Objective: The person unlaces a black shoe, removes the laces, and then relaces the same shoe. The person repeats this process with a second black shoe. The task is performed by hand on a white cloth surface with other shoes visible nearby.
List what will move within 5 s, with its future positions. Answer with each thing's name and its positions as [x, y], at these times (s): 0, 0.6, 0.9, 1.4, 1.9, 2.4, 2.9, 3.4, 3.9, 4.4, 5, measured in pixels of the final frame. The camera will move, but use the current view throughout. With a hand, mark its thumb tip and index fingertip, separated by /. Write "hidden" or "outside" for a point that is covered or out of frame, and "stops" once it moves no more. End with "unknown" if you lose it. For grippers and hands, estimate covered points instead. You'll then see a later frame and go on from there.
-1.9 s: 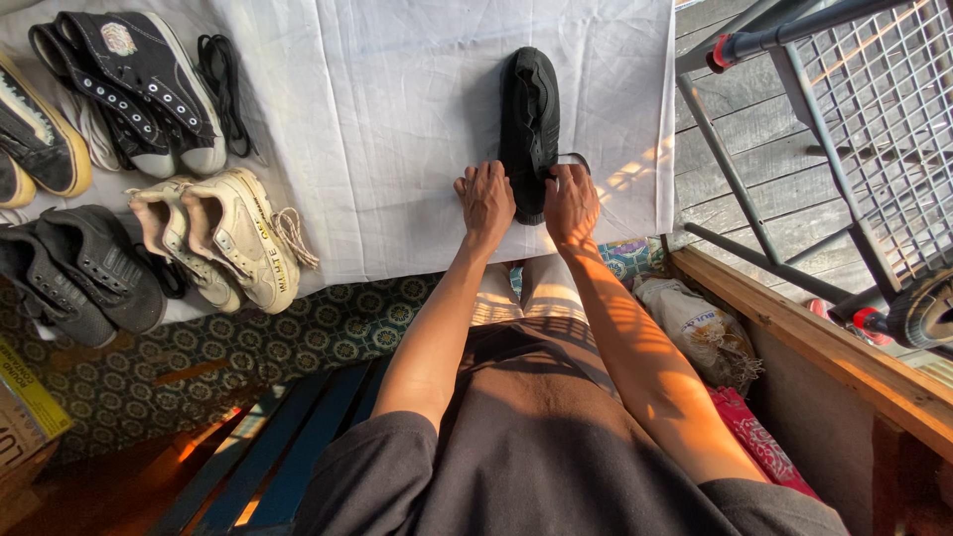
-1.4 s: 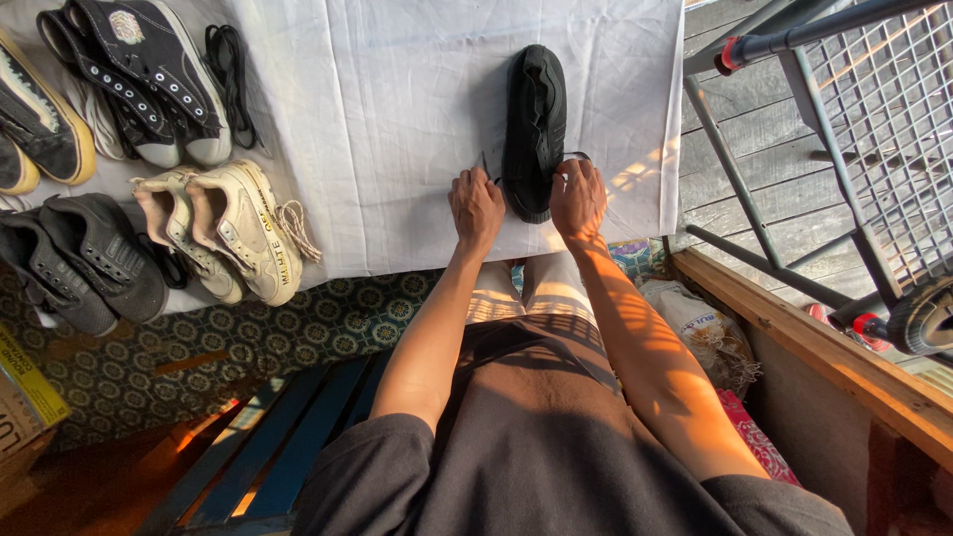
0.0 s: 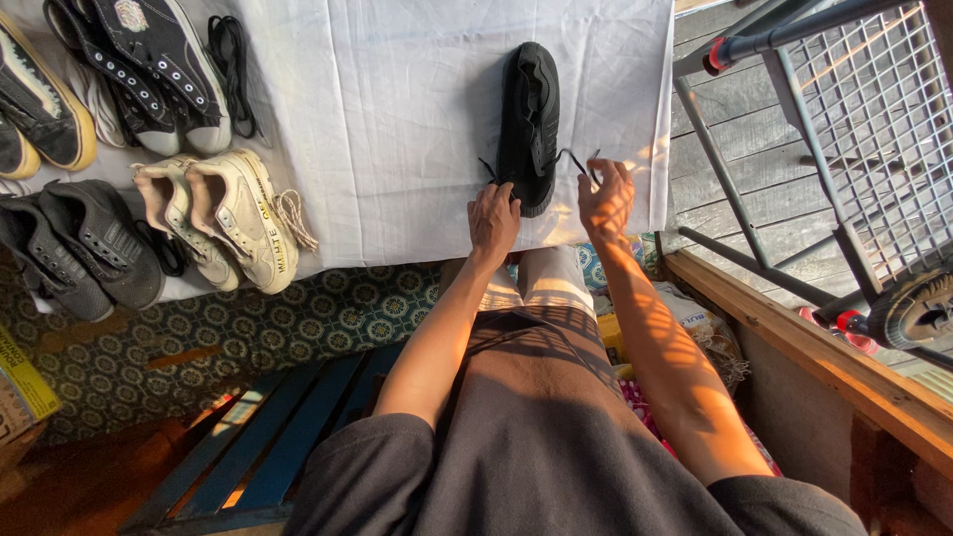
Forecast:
black shoelace: [578, 162] [581, 162] [568, 161] [567, 165] [586, 144] [569, 168] [580, 162] [567, 171] [569, 165] [573, 165] [567, 176]
right hand: [582, 175]/[593, 162] [558, 170]/[564, 166] [590, 158]/[595, 158] [573, 173]/[572, 153] [552, 178]/[559, 175] [586, 169]/[580, 179] [552, 175]/[560, 170] [579, 162]/[568, 171] [572, 173]/[574, 156] [554, 175]/[561, 172] [582, 164]/[576, 168]

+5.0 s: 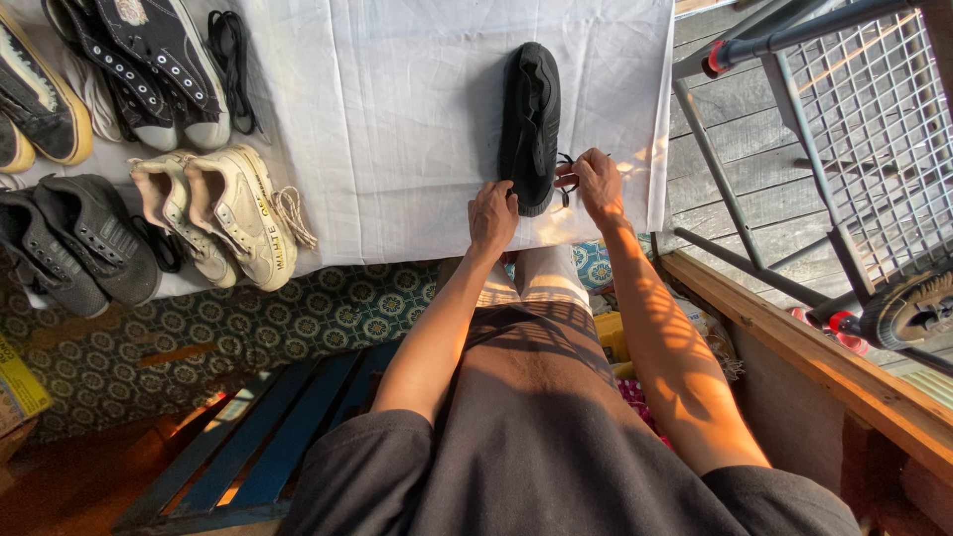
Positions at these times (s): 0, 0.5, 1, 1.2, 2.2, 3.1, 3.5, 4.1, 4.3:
black shoelace: [566, 174] [583, 167] [599, 170] [600, 182] [586, 172] [589, 193] [595, 209] [585, 165] [589, 152]
left hand: [514, 196]/[509, 181] [583, 205]/[581, 186] [537, 190]/[533, 189] [550, 196]/[544, 200] [507, 185]/[507, 192] [586, 205]/[584, 202] [587, 195]/[580, 192] [549, 162]/[548, 164] [550, 155]/[552, 154]
right hand: [581, 162]/[574, 167] [585, 141]/[583, 147] [683, 100]/[684, 105] [663, 116]/[659, 122] [650, 135]/[653, 137] [592, 172]/[591, 184] [592, 175]/[590, 189] [600, 158]/[602, 184] [617, 132]/[608, 159]

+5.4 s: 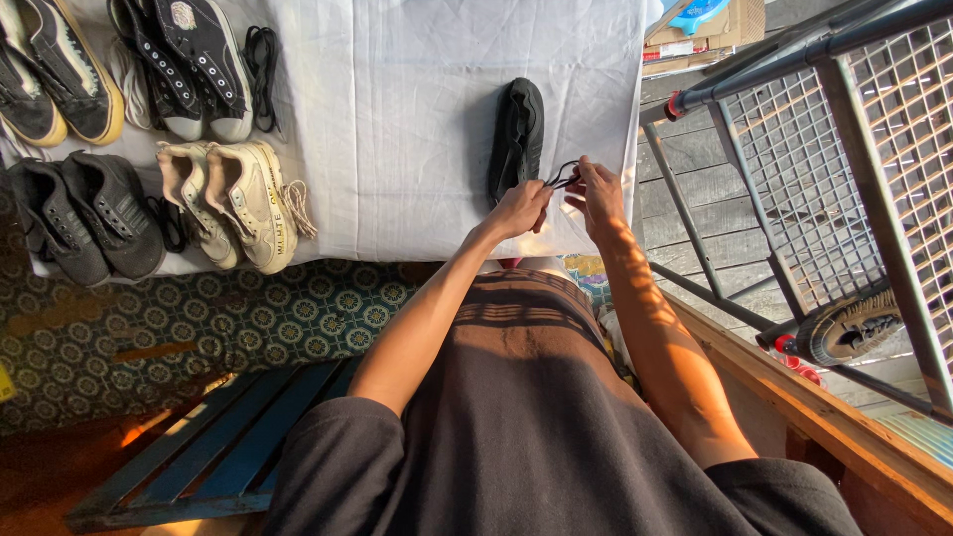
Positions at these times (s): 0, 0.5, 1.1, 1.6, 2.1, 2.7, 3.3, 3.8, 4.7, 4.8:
black sneaker: [517, 141] [517, 141] [514, 141] [515, 137] [515, 128] [447, 120] [345, 69] [348, 57] [339, 44] [338, 44]
black shoelace: [563, 177] [565, 173] [577, 186] [575, 186] [567, 190] [516, 186] [424, 156] [382, 101] stops
left hand: [549, 190]/[541, 209] [559, 203]/[555, 202] [514, 194]/[478, 188] [509, 194]/[497, 203] [510, 184]/[500, 180] [452, 180]/[446, 172] [357, 135]/[352, 130] [359, 121]/[347, 120] [355, 114]/[325, 97] [354, 114]/[323, 95]
right hand: [585, 155]/[573, 171] [561, 172]/[543, 180] [571, 177]/[568, 186] [569, 179]/[567, 188] [560, 184]/[559, 193] [516, 179]/[514, 187] [432, 150]/[432, 161] [379, 104]/[393, 118] [388, 103]/[396, 110] [387, 102]/[396, 110]

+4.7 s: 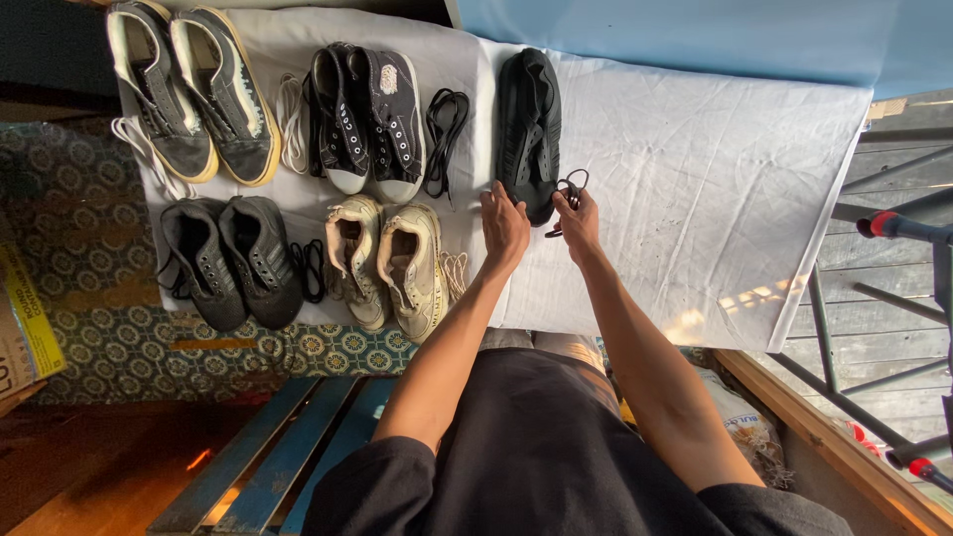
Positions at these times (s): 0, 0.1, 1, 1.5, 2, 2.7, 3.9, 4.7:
black shoelace: [569, 197] [569, 197] [548, 173] [485, 171] [499, 163] [496, 158] [500, 193] [500, 193]
left hand: [522, 202]/[494, 180] [522, 202]/[494, 178] [536, 181]/[530, 190] [499, 171]/[493, 179] [505, 180]/[488, 171] [502, 191]/[498, 167] [541, 242]/[536, 204] [607, 287]/[617, 248]
right hand: [555, 192]/[559, 198] [554, 192]/[558, 198] [542, 184]/[545, 175] [508, 215]/[535, 178] [540, 213]/[556, 193] [527, 222]/[561, 193] [555, 251]/[588, 211] [623, 300]/[672, 270]

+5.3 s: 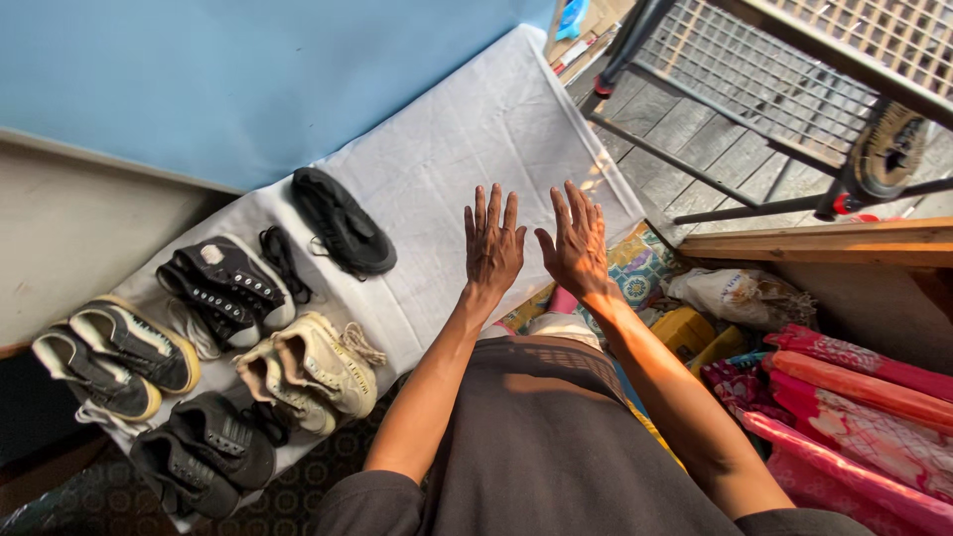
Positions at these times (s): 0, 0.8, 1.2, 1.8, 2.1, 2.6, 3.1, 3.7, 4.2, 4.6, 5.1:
black sneaker: [886, 149] [886, 149] [886, 149] [886, 149] [886, 149] [886, 149] [828, 1] [847, 4] [854, 19] [782, 86] [709, 104]
left hand: [524, 230]/[513, 194] [623, 227]/[623, 191] [644, 216]/[653, 176] [699, 145]/[716, 103] [720, 111]/[733, 75] [705, 98]/[704, 68] [699, 100]/[690, 69] [704, 98]/[692, 71] [705, 117]/[684, 90] [665, 173]/[635, 151] [624, 193]/[600, 169]
right hand: [539, 234]/[556, 189] [641, 233]/[676, 198] [657, 223]/[698, 192] [711, 155]/[755, 133] [731, 117]/[771, 97] [719, 104]/[752, 103] [708, 101]/[703, 122] [715, 108]/[702, 115] [712, 141]/[705, 139] [692, 186]/[693, 189] [659, 179]/[662, 168]

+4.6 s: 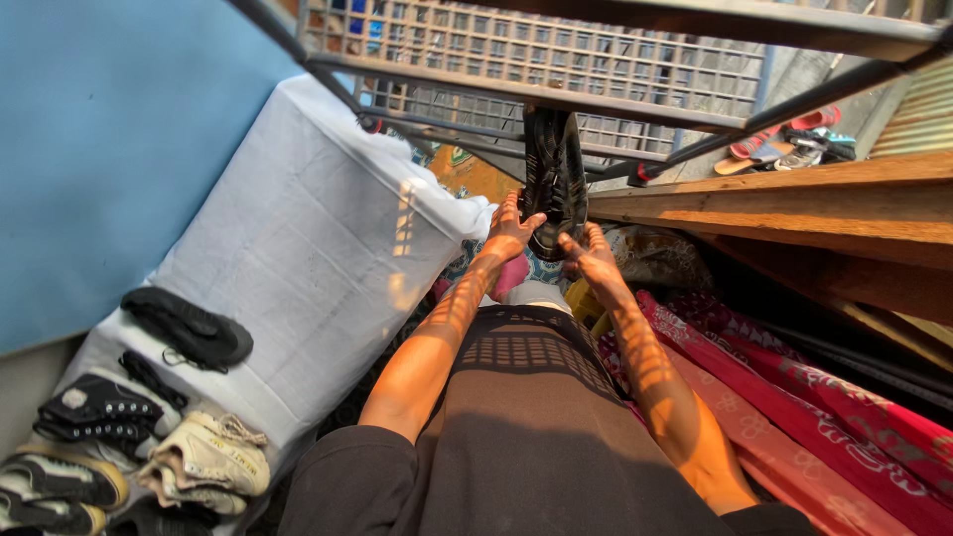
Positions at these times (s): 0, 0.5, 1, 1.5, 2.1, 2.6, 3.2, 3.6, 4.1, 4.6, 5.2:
black sneaker: [554, 179] [477, 236] [402, 269] [353, 284] [339, 276] [337, 274] [321, 276] [326, 274] [326, 279] [347, 269] [335, 271]
black shoelace: [555, 186] [555, 186] [555, 186] [555, 186] [555, 186] [555, 186] [344, 273] [349, 270] [337, 271] [354, 271] [345, 274]
left hand: [541, 217]/[512, 194] [496, 263]/[472, 239] [443, 289]/[414, 271] [399, 301]/[371, 292] [383, 296]/[358, 291] [381, 295]/[352, 292] [354, 281]/[335, 273] [355, 284]/[332, 272] [344, 278]/[338, 277] [333, 277]/[335, 278] [343, 285]/[325, 274]
right hand: [561, 235]/[570, 229] [519, 248]/[523, 229] [456, 268]/[458, 247] [408, 279]/[408, 260] [392, 269]/[388, 252] [388, 261]/[383, 249] [340, 265]/[349, 258] [348, 252]/[357, 252] [329, 251]/[340, 253] [364, 259]/[365, 253] [352, 260]/[358, 259]

